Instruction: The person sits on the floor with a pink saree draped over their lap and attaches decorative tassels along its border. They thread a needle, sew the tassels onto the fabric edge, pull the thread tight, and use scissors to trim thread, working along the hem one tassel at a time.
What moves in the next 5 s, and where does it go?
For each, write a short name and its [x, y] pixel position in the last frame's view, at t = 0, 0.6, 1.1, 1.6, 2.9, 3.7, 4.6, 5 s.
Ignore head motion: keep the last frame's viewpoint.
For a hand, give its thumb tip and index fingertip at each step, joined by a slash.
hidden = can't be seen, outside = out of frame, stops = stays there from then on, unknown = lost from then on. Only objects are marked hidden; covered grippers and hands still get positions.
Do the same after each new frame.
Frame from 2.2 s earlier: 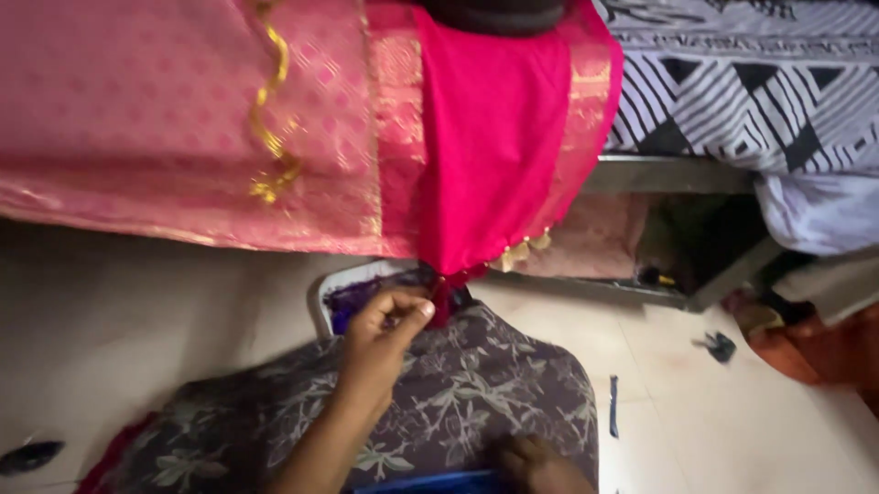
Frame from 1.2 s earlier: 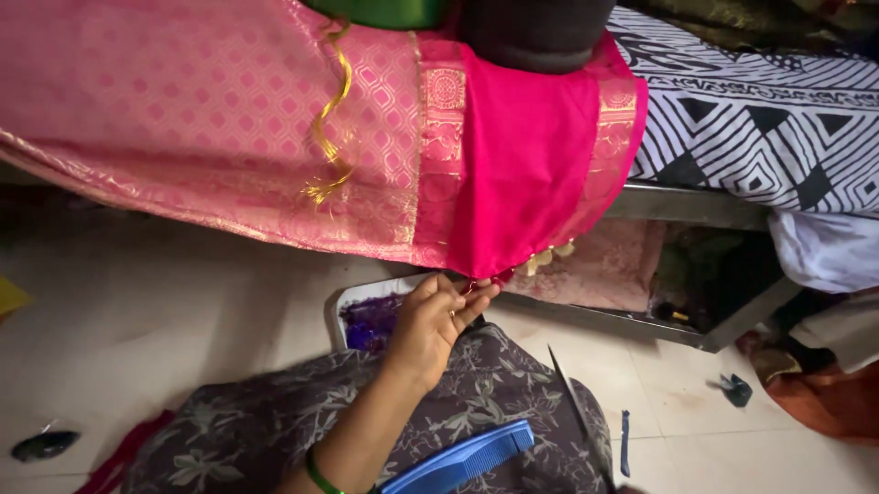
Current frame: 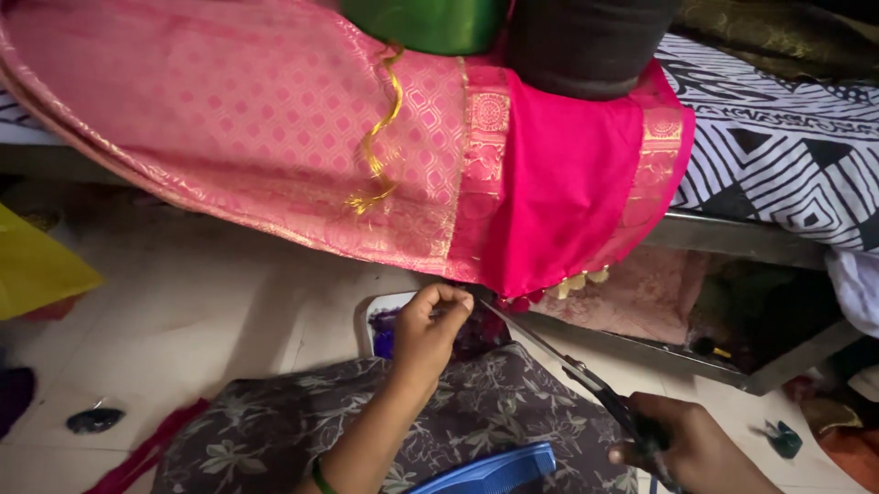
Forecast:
black-handled scissors: [591, 381] [572, 369] [649, 388] [592, 346] hidden hidden hidden hidden
small red thread bundle: hidden hidden [494, 334] [492, 339] [468, 354] [631, 396] [416, 421] [245, 453]
pink saree with gold border: [371, 158] [371, 158] [371, 158] [371, 158] [371, 158] [399, 165] [447, 191] [447, 191]
left hand: [468, 302]/[466, 302] [452, 311]/[450, 311] [515, 297]/[514, 289] [493, 317]/[504, 324] [456, 329]/[474, 331] [488, 279]/[514, 286] [405, 433]/[405, 418] outside/[258, 489]
right hand: [608, 455]/[625, 425] [603, 437]/[606, 398] [680, 470]/[695, 431] [613, 413]/[626, 363] [531, 452]/[520, 430] [649, 383]/[661, 367] [423, 413]/[424, 405] [343, 436]/[341, 410]

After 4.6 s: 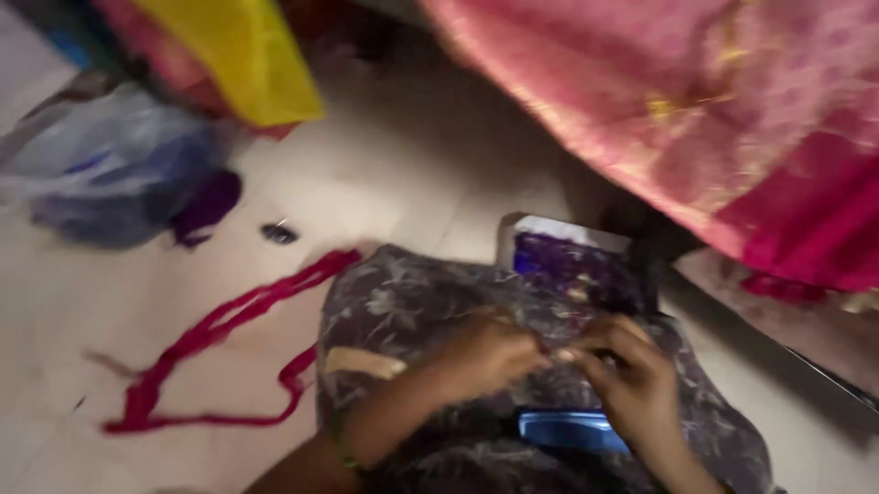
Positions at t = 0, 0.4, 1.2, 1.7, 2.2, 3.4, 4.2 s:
blue comb: [570, 429] [570, 429] [635, 273] [675, 347] outside [722, 460] [778, 480]
small red thread bundle: [552, 357] [381, 317] stops
small cream thread bundle: [364, 362] [364, 362] hidden hidden hidden [820, 483] [820, 474]
left hand: [539, 363]/[541, 350] [382, 356]/[384, 351] [421, 339]/[419, 334] [497, 331]/[497, 319] [615, 335]/[607, 328] [638, 452]/[638, 455] [630, 445]/[632, 446]
right hand: [564, 353]/[569, 345] [464, 340]/[468, 318] [651, 342]/[649, 329] [728, 407]/[725, 398] outside outside outside

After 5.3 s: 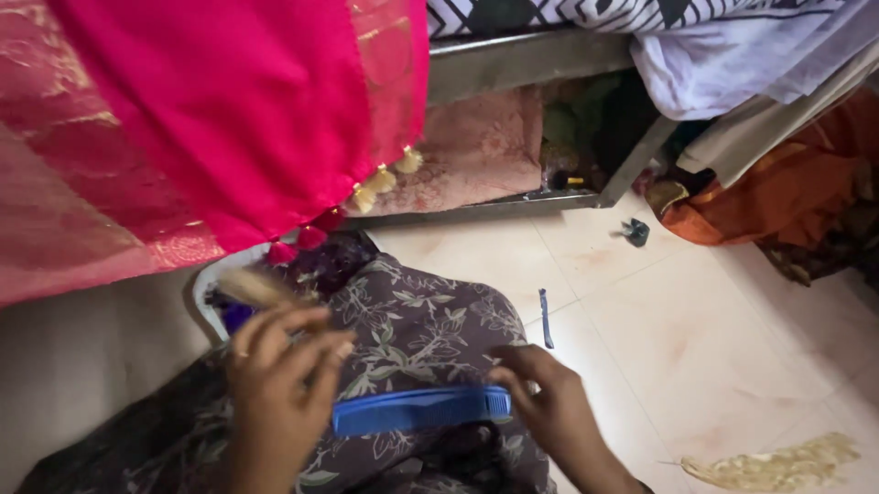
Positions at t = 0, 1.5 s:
pink saree with gold border: [199, 137] [146, 162]
left hand: [340, 347]/[340, 331] [304, 307]/[308, 289]
right hand: [487, 378]/[489, 356] [379, 294]/[369, 301]

